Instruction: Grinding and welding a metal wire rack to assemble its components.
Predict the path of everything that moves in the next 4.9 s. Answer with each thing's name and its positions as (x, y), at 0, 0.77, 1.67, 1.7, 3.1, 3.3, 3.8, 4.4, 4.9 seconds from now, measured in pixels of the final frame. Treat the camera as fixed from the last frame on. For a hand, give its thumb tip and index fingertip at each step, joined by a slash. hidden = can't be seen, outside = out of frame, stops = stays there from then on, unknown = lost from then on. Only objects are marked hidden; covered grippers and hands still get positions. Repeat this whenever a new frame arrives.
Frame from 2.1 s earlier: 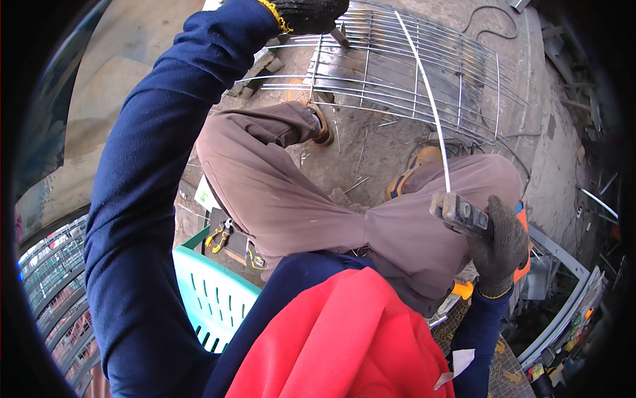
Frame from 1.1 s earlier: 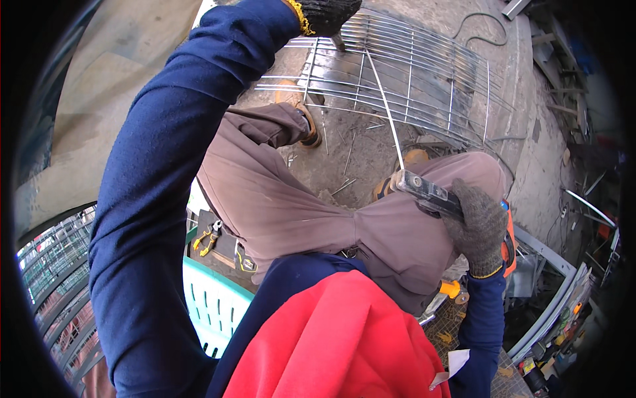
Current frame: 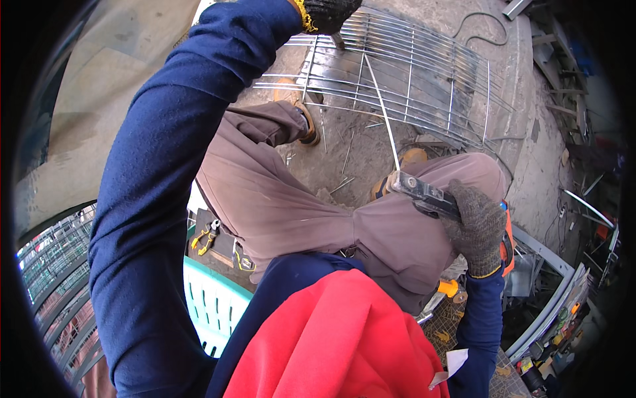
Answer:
welding electrode holder with rod: (426, 194) (430, 197) (427, 193) (427, 193) (428, 191) (428, 191) (432, 190) (429, 190) (466, 202)
left hand: (332, 14)/(325, 10) (329, 17)/(321, 9) (327, 16)/(320, 10) (328, 16)/(321, 11) (326, 16)/(320, 10) (322, 17)/(316, 11) (324, 17)/(318, 10) (312, 11)/(309, 5) (328, 20)/(316, 12)
right hand: (443, 214)/(451, 185) (445, 216)/(453, 185) (444, 213)/(452, 185) (444, 213)/(452, 185) (443, 212)/(453, 183) (445, 212)/(454, 184) (446, 210)/(455, 182) (444, 207)/(454, 182) (466, 212)/(485, 192)

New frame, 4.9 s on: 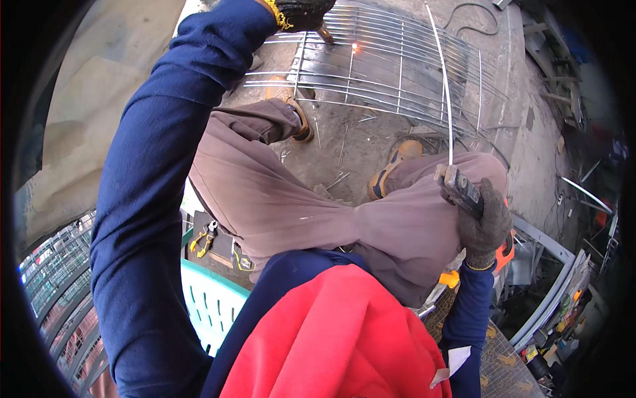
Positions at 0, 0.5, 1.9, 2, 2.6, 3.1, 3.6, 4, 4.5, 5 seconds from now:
welding electrode holder with rod: (461, 190) (482, 206) (502, 232) stops
metal-handled hammer: (324, 33) (312, 27) (425, 85) (432, 83) (241, 17) (251, 42) (255, 43) (260, 31) stops
left hand: (313, 15)/(301, 8) (290, 37)/(270, 28) (385, 82)/(399, 69) (391, 84)/(403, 70) (226, 56)/(226, 44) (236, 78)/(235, 69) (236, 74)/(238, 65) (241, 61)/(242, 52) stops
right hand: (462, 201)/(481, 180) (478, 212)/(503, 203) (486, 227)/(508, 224) (488, 228)/(511, 225) (489, 228)/(512, 221) (487, 223)/(511, 210) (486, 225)/(508, 213) (485, 226)/(511, 219) (484, 225)/(506, 217) (489, 226)/(509, 219)

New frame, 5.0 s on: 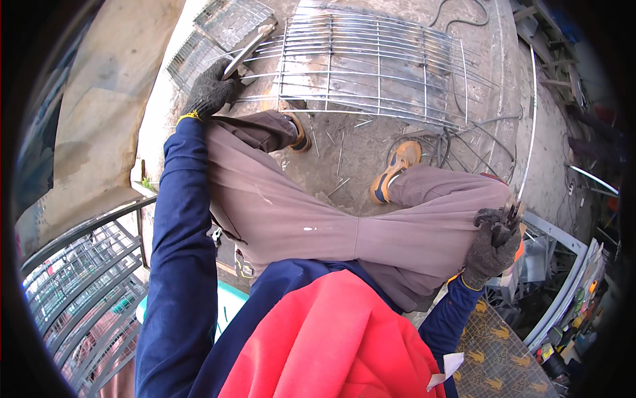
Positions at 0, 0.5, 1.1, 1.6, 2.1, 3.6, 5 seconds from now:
metal-handled hammer: (246, 52) (248, 47) (248, 43) (250, 41) (249, 40) (351, 40) (395, 56)
left hand: (233, 82)/(234, 73) (235, 77)/(235, 66) (237, 70)/(233, 60) (237, 70)/(234, 61) (235, 71)/(234, 62) (321, 36)/(309, 28) (378, 48)/(363, 38)
right hand: (489, 222)/(510, 212) (492, 224)/(512, 211) (488, 220)/(510, 208) (488, 223)/(513, 213) (491, 223)/(509, 210) (482, 218)/(509, 212) (476, 220)/(506, 214)

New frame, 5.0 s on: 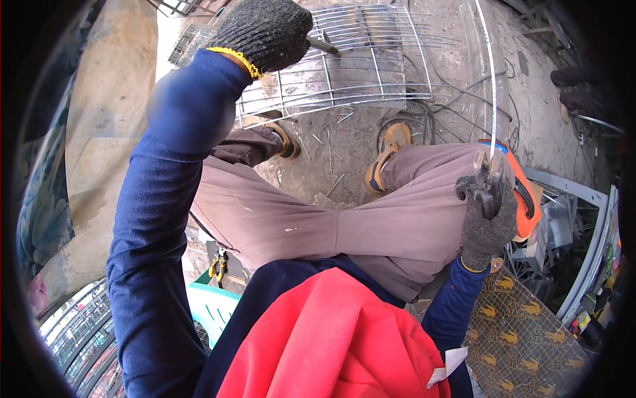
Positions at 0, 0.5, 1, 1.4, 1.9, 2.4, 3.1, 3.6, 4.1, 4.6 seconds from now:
welding electrode holder with rod: (487, 186) (486, 186) (487, 185) (484, 184) (458, 190) (441, 182) stops
right hand: (468, 191)/(501, 177) (468, 189)/(500, 176) (467, 189)/(500, 176) (466, 189)/(499, 176) (463, 202)/(482, 177) (455, 203)/(468, 174) (453, 207)/(464, 177) stops

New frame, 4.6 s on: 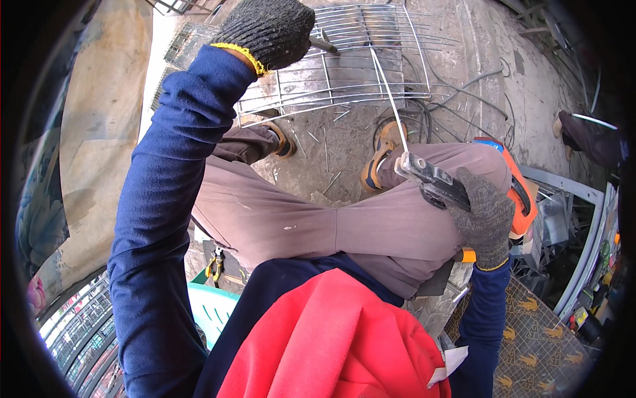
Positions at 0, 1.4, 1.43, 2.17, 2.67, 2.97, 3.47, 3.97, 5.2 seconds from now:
welding electrode holder with rod: (434, 180) (450, 180) (450, 180) (447, 178) stops

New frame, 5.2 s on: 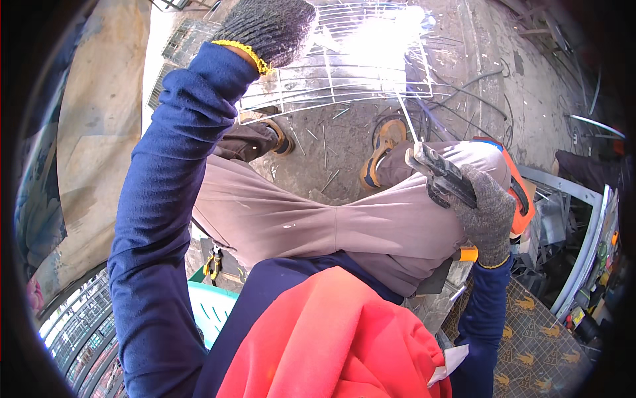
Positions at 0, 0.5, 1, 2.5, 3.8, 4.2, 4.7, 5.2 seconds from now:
welding electrode holder with rod: (444, 175) (447, 176) (446, 176) (463, 177) (475, 169) (478, 171) (471, 172) (433, 183)
metal-handled hammer: (325, 41) (324, 42) (324, 42) (264, 27) (197, 68) (193, 67) (194, 67) (190, 71)
left hand: (300, 34)/(285, 27) (298, 38)/(283, 35) (299, 39)/(284, 36) (250, 52)/(236, 46) (205, 90)/(199, 88) (202, 87)/(200, 86) (201, 88)/(193, 88) (196, 91)/(189, 91)
right hand: (452, 194)/(464, 170) (453, 195)/(466, 169) (452, 196)/(466, 170) (464, 196)/(479, 170) (467, 183)/(476, 161) (469, 186)/(478, 164) (464, 184)/(474, 155) (445, 184)/(451, 160)

